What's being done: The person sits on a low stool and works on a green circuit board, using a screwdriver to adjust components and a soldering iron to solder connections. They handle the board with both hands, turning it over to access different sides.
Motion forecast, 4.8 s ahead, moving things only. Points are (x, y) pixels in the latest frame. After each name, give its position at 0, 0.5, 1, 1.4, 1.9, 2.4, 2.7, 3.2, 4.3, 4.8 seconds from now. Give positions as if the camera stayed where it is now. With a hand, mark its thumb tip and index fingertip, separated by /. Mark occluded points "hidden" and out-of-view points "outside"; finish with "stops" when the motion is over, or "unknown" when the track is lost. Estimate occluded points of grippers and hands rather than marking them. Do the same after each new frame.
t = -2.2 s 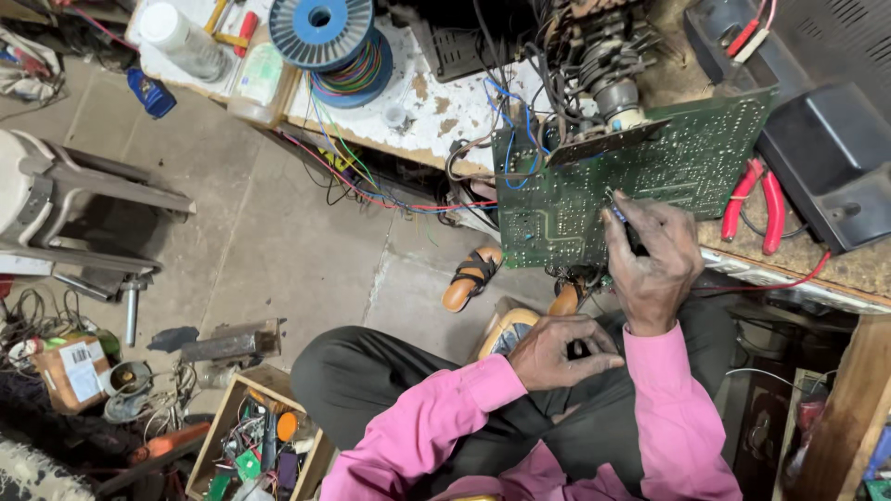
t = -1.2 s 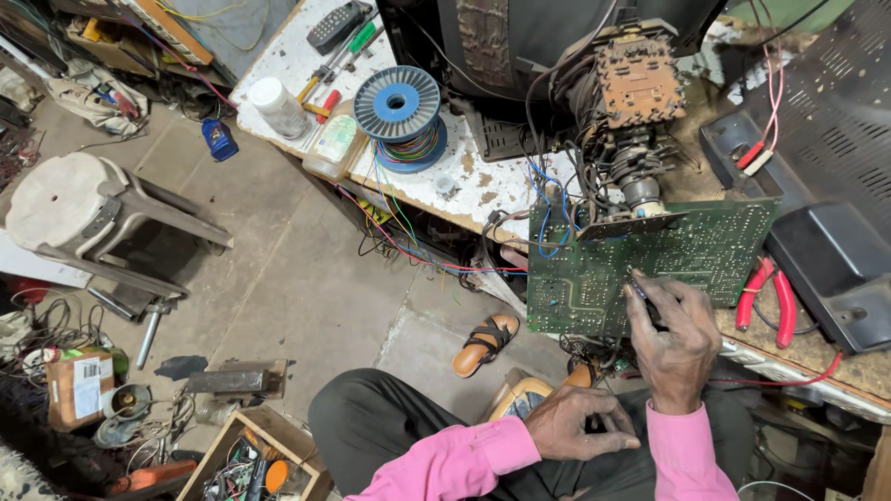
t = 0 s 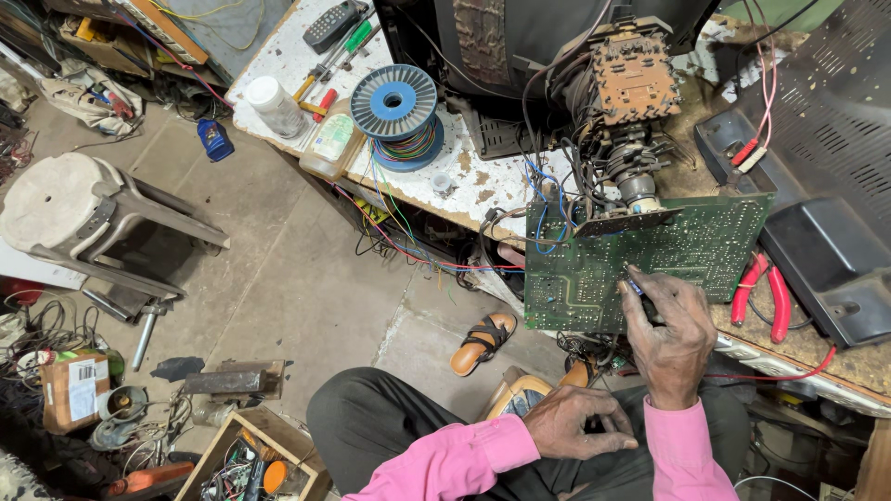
small blue capacitor: (635, 287) (634, 286) (649, 294) (595, 410) (648, 460) (869, 368) (873, 358) (878, 350) stops
left hand: (628, 450)/(620, 435) (628, 449)/(619, 436) (626, 439)/(619, 426) (586, 419)/(593, 400) (544, 395)/(546, 392) (539, 382)/(546, 390) (532, 375)/(540, 378) (521, 368)/(526, 367) (531, 371)/(535, 371) (528, 346)/(529, 340)
right hand: (626, 289)/(637, 269) (624, 288)/(634, 268) (636, 299)/(654, 282) (604, 420)/(604, 412) (648, 471)/(660, 463) (859, 370)/(886, 370) (857, 373)/outside outside outside outside

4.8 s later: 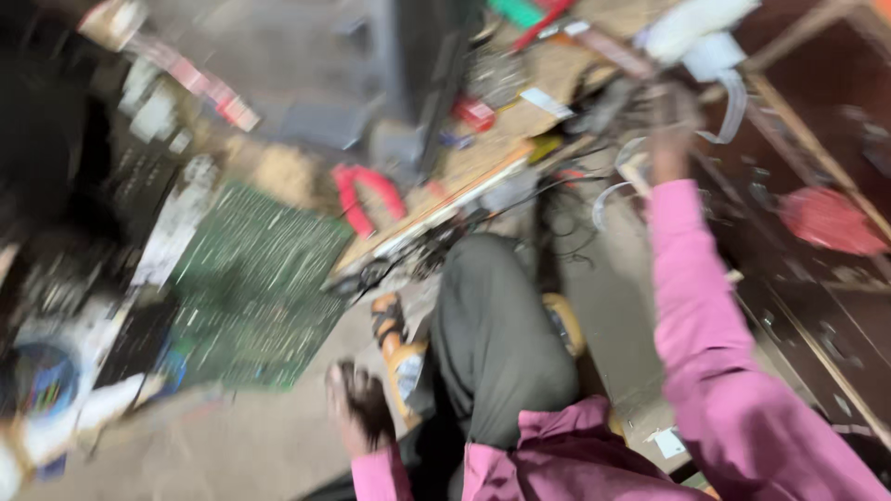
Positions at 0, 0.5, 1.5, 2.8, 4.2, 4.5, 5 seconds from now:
green circuit board: (251, 289) (251, 289) (244, 281) (261, 272) (312, 247) (304, 244) (274, 280)
red-handled soldering iron: hidden hidden hidden (352, 313) (372, 312) (369, 306) (339, 330)
left hand: (334, 368)/(336, 359) (323, 339)/(319, 327) (224, 358)/(218, 322) (229, 334)/(240, 307) (303, 335)/(310, 312) (266, 317)/(267, 288) (243, 384)/(243, 334)
right hand: (656, 68)/(668, 59) (571, 267)/(578, 255) (572, 230)/(589, 213) (370, 333)/(372, 307) (392, 326)/(389, 303) (390, 322)/(383, 294) (364, 348)/(353, 317)

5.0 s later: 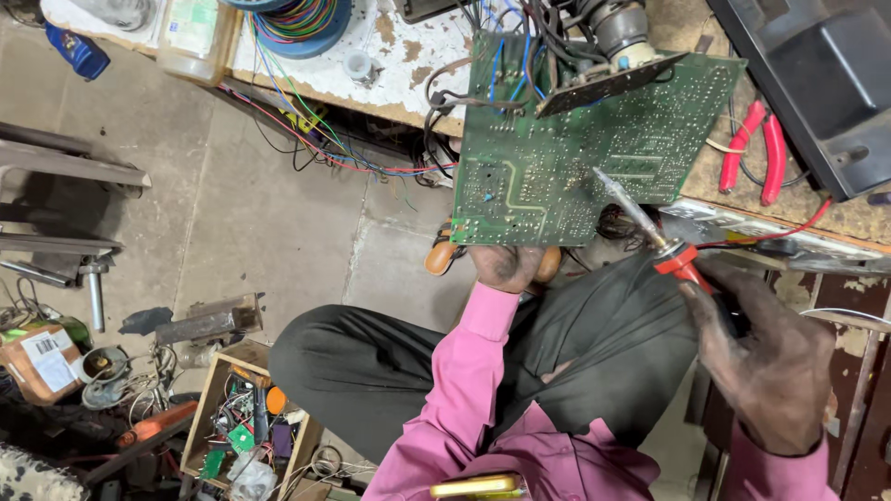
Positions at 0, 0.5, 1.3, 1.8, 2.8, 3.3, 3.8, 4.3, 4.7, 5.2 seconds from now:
red-handled soldering iron: (675, 257) (670, 242) (678, 226) stops
right hand: (691, 295)/(713, 263) (686, 270)/(708, 238) (703, 268)/(713, 230) (695, 266)/(716, 234) (702, 280)/(716, 234) (700, 272)/(714, 232) (700, 275)/(715, 236) (699, 270)/(717, 235) (699, 273)/(713, 236) (695, 266)/(711, 234)

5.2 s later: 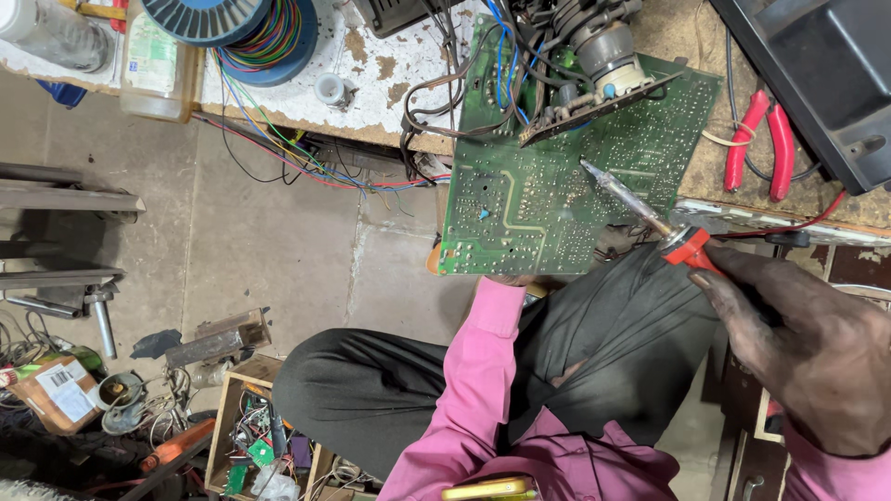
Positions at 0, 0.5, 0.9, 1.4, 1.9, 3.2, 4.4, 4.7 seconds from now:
red-handled soldering iron: (685, 245) (712, 212) (713, 219) (707, 223) (716, 219) (704, 223) (701, 236) (692, 237)
right hand: (705, 282)/(721, 248) (762, 262)/(730, 224) (740, 260)/(736, 212) (733, 271)/(728, 220) (730, 255)/(729, 211) (727, 272)/(726, 224) (727, 284)/(729, 244) (714, 277)/(729, 247)

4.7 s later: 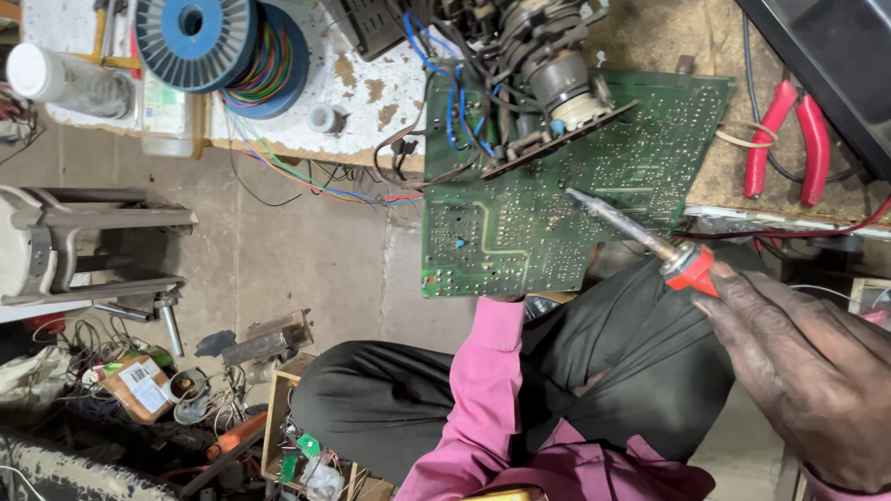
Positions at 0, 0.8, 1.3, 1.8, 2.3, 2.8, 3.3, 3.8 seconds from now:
green circuit board: hidden hidden hidden (579, 190) (597, 195) (589, 188) (584, 188) (591, 183)
red-handled soldering iron: (688, 266) (741, 273) (748, 249) (777, 229) (832, 245) (840, 238) (826, 231) (825, 225)
right hand: (713, 310)/(727, 279) (755, 306)/(771, 289) (661, 272)/(694, 281) (697, 239)/(719, 235) (736, 259)/(755, 252) (746, 251)/(768, 239) (739, 249)/(756, 240) (735, 246)/(753, 245)

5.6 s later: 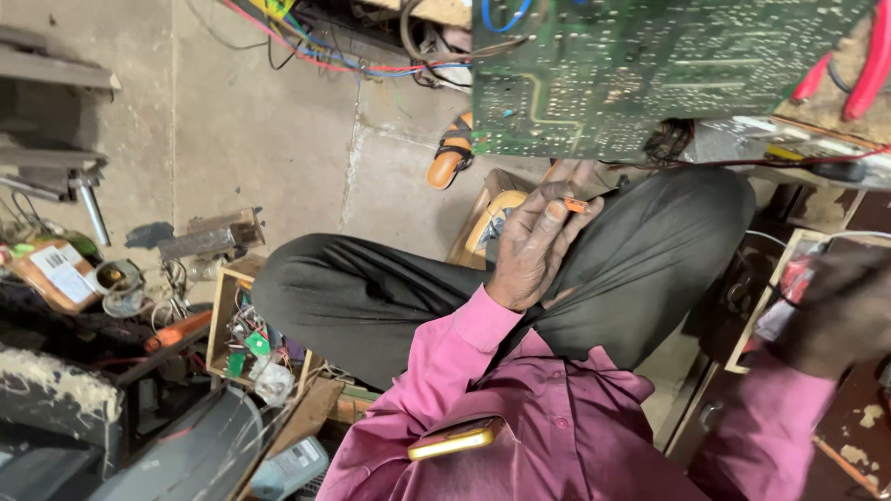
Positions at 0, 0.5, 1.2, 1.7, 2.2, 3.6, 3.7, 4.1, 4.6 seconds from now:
green circuit board: (640, 70) (640, 70) (640, 70) (640, 70) (640, 70) (648, 44) (642, 44) (606, 52) (568, 46)
small orange capacitor: (576, 206) (531, 207) (595, 212) (588, 256) outside hidden hidden hidden hidden
left hand: (553, 204)/(571, 197) (528, 211)/(542, 177) (582, 213)/(593, 205) (487, 217)/(575, 162) (490, 209)/(553, 145) (562, 190)/(484, 139) (558, 189)/(487, 140) (514, 184)/(458, 147) (488, 179)/(431, 140)

